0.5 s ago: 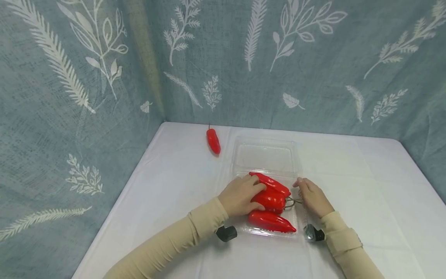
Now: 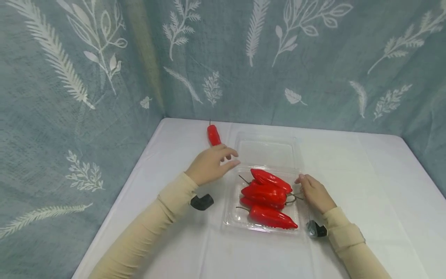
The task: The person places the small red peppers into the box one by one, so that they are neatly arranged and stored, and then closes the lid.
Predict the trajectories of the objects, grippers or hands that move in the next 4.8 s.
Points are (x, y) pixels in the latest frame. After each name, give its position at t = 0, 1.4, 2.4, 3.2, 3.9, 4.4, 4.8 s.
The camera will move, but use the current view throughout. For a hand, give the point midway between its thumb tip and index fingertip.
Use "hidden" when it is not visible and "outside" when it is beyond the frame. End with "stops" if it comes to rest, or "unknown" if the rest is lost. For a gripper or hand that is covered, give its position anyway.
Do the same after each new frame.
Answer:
small red pepper: (214, 136) (215, 138) (219, 136) (245, 155) (262, 187) (270, 210) (272, 219)
left hand: (229, 160) (207, 134) (210, 130) (236, 151) (252, 185) (256, 207) (258, 215)

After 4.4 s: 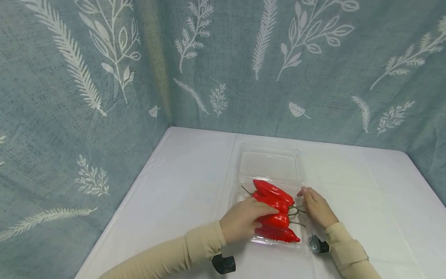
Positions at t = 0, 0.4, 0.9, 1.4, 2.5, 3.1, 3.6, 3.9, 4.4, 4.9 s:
small red pepper: (273, 220) (275, 230) (274, 231) (270, 232) stops
clear plastic box with hinged lid: (269, 191) (269, 191) (269, 191) (269, 191) (269, 191) (268, 190) (270, 187) (271, 187) (273, 190) (274, 206)
left hand: (259, 217) (261, 225) (260, 226) (244, 196) (226, 156) (228, 154) (230, 147) (230, 145) (228, 155) (224, 179)
right hand: (289, 190) (289, 189) (288, 189) (288, 188) (288, 164) (287, 162) (294, 155) (297, 154) (304, 162) (307, 190)

